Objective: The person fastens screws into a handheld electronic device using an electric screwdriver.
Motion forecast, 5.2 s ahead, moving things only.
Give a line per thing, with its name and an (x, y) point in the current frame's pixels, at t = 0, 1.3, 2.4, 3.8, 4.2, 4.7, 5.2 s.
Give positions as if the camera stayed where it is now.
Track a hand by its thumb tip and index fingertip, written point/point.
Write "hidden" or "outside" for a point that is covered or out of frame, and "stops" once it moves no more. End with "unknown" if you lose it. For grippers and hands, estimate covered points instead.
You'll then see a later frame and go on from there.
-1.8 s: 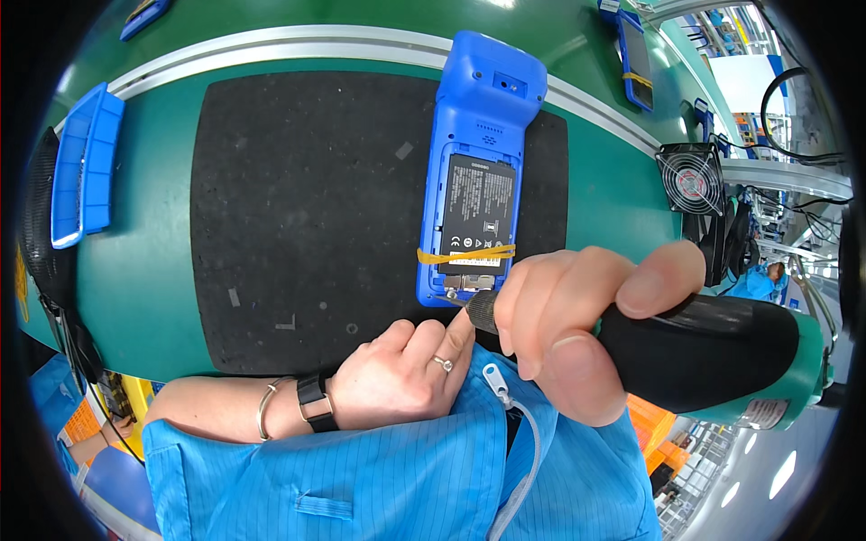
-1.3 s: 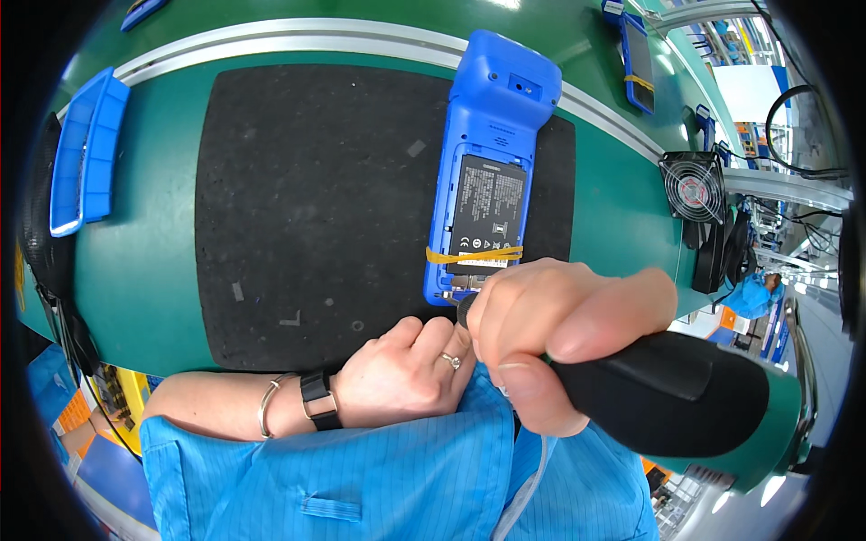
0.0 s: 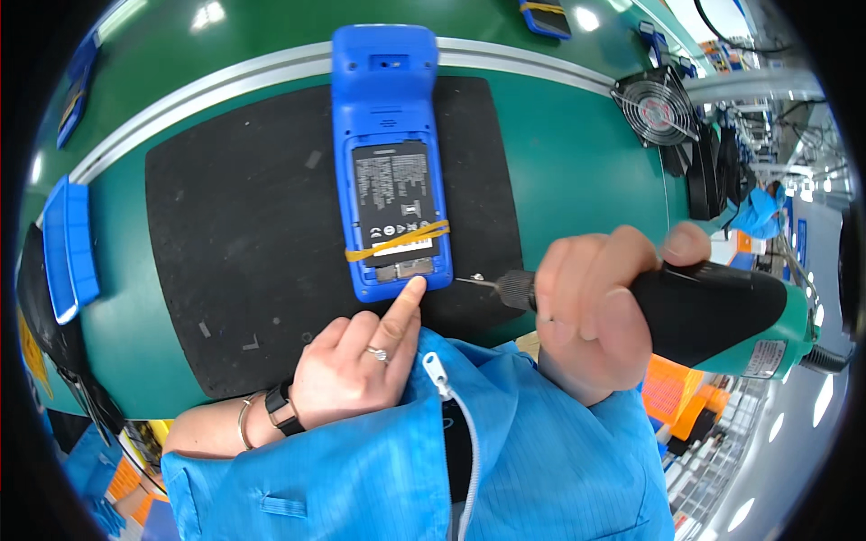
green and black electric screwdriver: (683, 314) (676, 294) (676, 297) (706, 256) (675, 182) (669, 184) (645, 190)
blue handheld terminal with rubber band: (391, 165) (391, 165) (391, 165) (391, 165) (388, 159) (286, 29) outside
left hand: (384, 333)/(403, 314) (386, 329)/(401, 311) (383, 331)/(399, 313) (348, 301)/(373, 261) (414, 105)/outside outside outside
right hand: (612, 306)/(684, 216) (530, 293)/(592, 255) (515, 309)/(584, 266) (616, 256)/(663, 187) (636, 178)/(647, 134) (633, 192)/(640, 149) (603, 199)/(615, 153)

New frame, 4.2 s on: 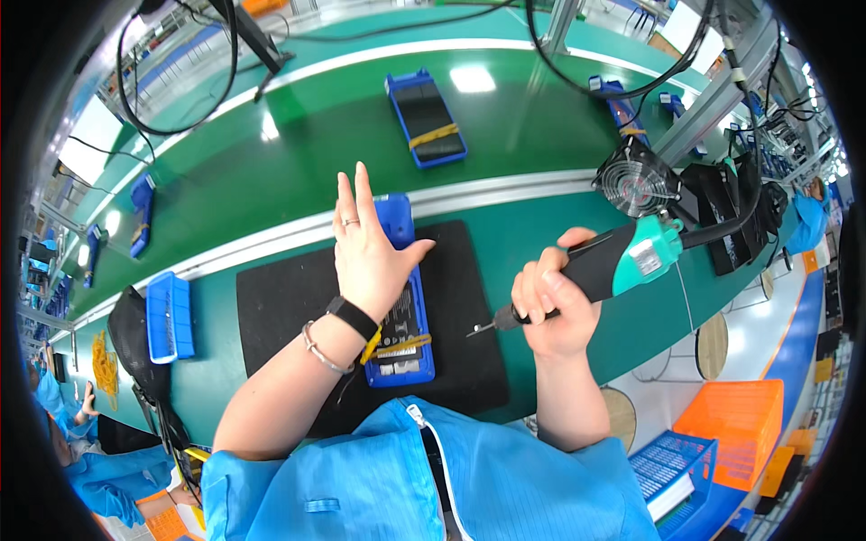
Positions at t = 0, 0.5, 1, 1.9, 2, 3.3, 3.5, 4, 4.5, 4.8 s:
green and black electric screwdriver: (595, 268) (602, 268) (583, 280) (589, 280) (591, 279) (524, 309) (499, 305) (530, 298) (525, 351) (523, 350)
blue handheld terminal with rubber band: (396, 291) (330, 192) (301, 144) (258, 170) stops
blue handheld terminal with rubber band: (426, 119) (426, 119) (426, 119) (393, 257) (406, 278) stops
left hand: (417, 248)/(356, 169) (333, 142)/(293, 91) (333, 106)/(310, 80) (390, 273)/(388, 227) (404, 305)/(381, 248) (407, 392)/(416, 365) (404, 391)/(415, 366) (405, 404)/(420, 385) stops
right hand: (549, 278)/(562, 236) (552, 289)/(562, 250) (532, 301)/(545, 260) (563, 280)/(573, 241) (565, 275)/(572, 239) (452, 316)/(480, 266) (435, 312)/(458, 275) (449, 294)/(465, 267) (477, 354)/(507, 304) (469, 358)/(499, 312)

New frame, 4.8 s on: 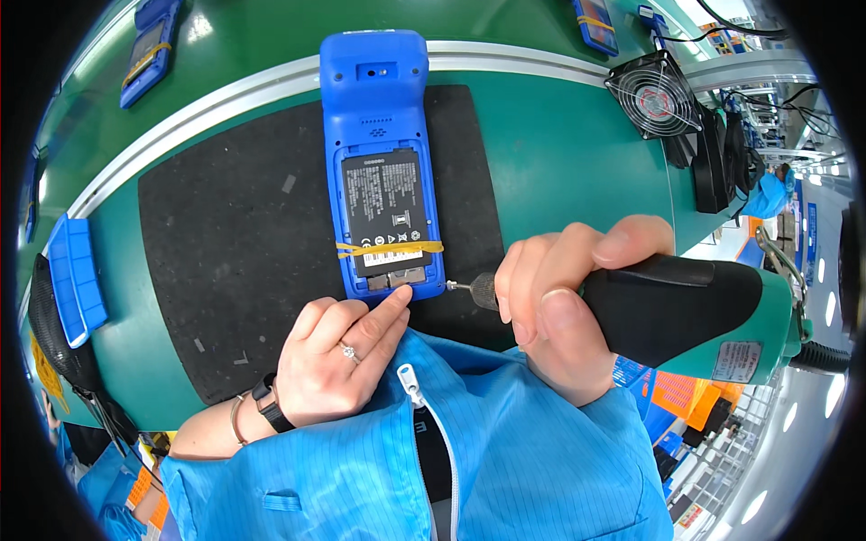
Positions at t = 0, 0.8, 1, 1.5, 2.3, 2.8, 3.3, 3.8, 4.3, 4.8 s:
green and black electric screwdriver: (652, 308) (629, 353) (633, 333) (667, 279) (503, 154) (527, 171) (550, 251) (509, 347) (484, 400) (489, 407)
left hand: (376, 345)/(395, 316) (378, 345)/(396, 317) (378, 346)/(394, 318) (379, 344)/(393, 320) (388, 341)/(394, 323) (389, 337)/(394, 321) (387, 348)/(397, 325) (386, 361)/(403, 329) (387, 361)/(396, 341) (380, 359)/(394, 327)
right hand: (542, 309)/(605, 237) (477, 324)/(526, 301) (495, 319)/(547, 292) (519, 254)/(587, 137) (341, 197)/(350, 86) (327, 201)/(336, 135) (368, 251)/(430, 139) (359, 339)/(360, 275) (334, 370)/(344, 347) (340, 360)/(356, 316)

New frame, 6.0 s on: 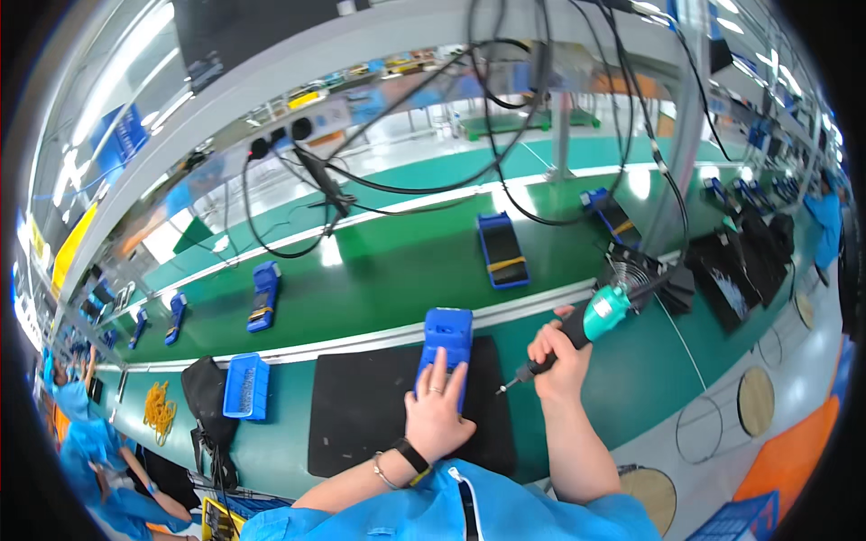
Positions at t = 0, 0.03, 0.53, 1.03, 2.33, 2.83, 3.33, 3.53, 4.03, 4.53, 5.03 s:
green and black electric screwdriver: (578, 329) (580, 332) (588, 347) (593, 351) (576, 342) (563, 359) (527, 360) (521, 361) (513, 368) (524, 382) (525, 391)
blue handheld terminal with rubber band: (444, 358) (447, 359) (404, 262) (384, 267) stops
blue handheld terminal with rubber band: (502, 249) (502, 249) (502, 249) (494, 246) (438, 316) (450, 377) stops
left hand: (468, 423)/(470, 370) (463, 421)/(465, 367) (426, 296)/(413, 254) (533, 285)/(508, 244) (429, 327)/(437, 303) (454, 453)/(462, 418) (460, 459)/(468, 429) unknown
right hand: (553, 332)/(565, 314) (552, 332)/(565, 314) (552, 354)/(563, 332) (551, 366)/(563, 342) (543, 350)/(553, 331) (521, 368)/(533, 338) (490, 367)/(505, 340) (483, 371)/(497, 349) (473, 378)/(485, 357) (505, 391)/(521, 361) (493, 406)/(514, 378)

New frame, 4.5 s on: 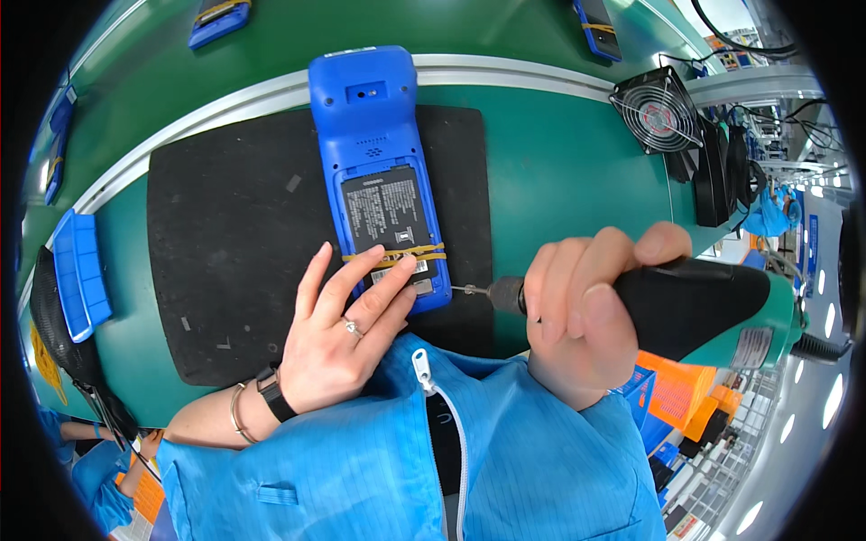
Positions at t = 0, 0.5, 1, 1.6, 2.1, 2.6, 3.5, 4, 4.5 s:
green and black electric screwdriver: (663, 306) (648, 318) (634, 359) (674, 301) (553, 225) (498, 243) (461, 266) (570, 358) (543, 436)
left hand: (386, 327)/(405, 293) (385, 328)/(405, 297) (384, 328)/(405, 294) (386, 339)/(404, 313) (380, 332)/(395, 294) (362, 325)/(374, 291) (361, 331)/(375, 294) (373, 329)/(379, 288) (368, 336)/(371, 264)
right hand: (595, 298)/(644, 232) (549, 319)/(601, 255) (498, 333)/(548, 310) (573, 283)/(637, 188) (410, 213)/(435, 100) (405, 248)/(450, 115) (338, 269)/(381, 198) (543, 357)/(604, 252) (492, 430)/(556, 381)

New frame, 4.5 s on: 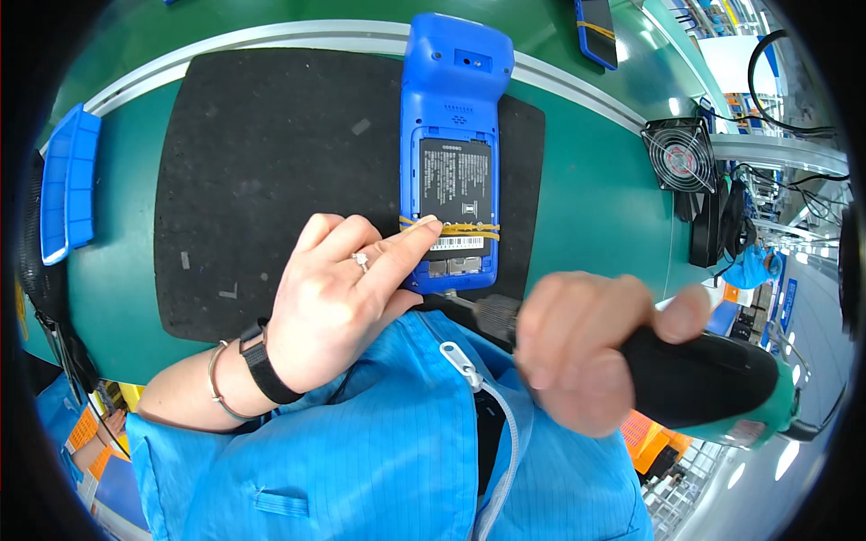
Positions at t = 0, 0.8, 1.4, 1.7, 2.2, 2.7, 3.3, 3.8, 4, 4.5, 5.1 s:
green and black electric screwdriver: (670, 376) (627, 412) (665, 372) (692, 229) (612, 157) (598, 125) (596, 141) (603, 179) (612, 178) (603, 174) (670, 230)
blue handheld terminal with rubber band: (455, 156) (455, 156) (455, 156) (455, 156) (425, 144) (395, 96) outside outside outside stops
blue handheld terminal with rubber band: (594, 28) (594, 28) (594, 28) (594, 28) (594, 28) (594, 28) (594, 28) (594, 28) (697, 35) (677, 11) (430, 158)
left hand: (399, 306)/(436, 227) (399, 298)/(428, 228) (394, 307)/(427, 234) (391, 291)/(425, 221) (416, 191)/(383, 71) (398, 106)/(440, 1) outside outside outside outside (402, 254)/(439, 170)
right hand: (617, 382)/(682, 328) (468, 367)/(548, 349) (585, 362)/(662, 308) (651, 203)/(674, 179) (589, 158)/(587, 137) (583, 124)/(579, 108) (581, 141)/(580, 121) (582, 170)/(584, 154) (590, 167)/(590, 152) (582, 165)/(583, 152) (645, 204)/(656, 181)

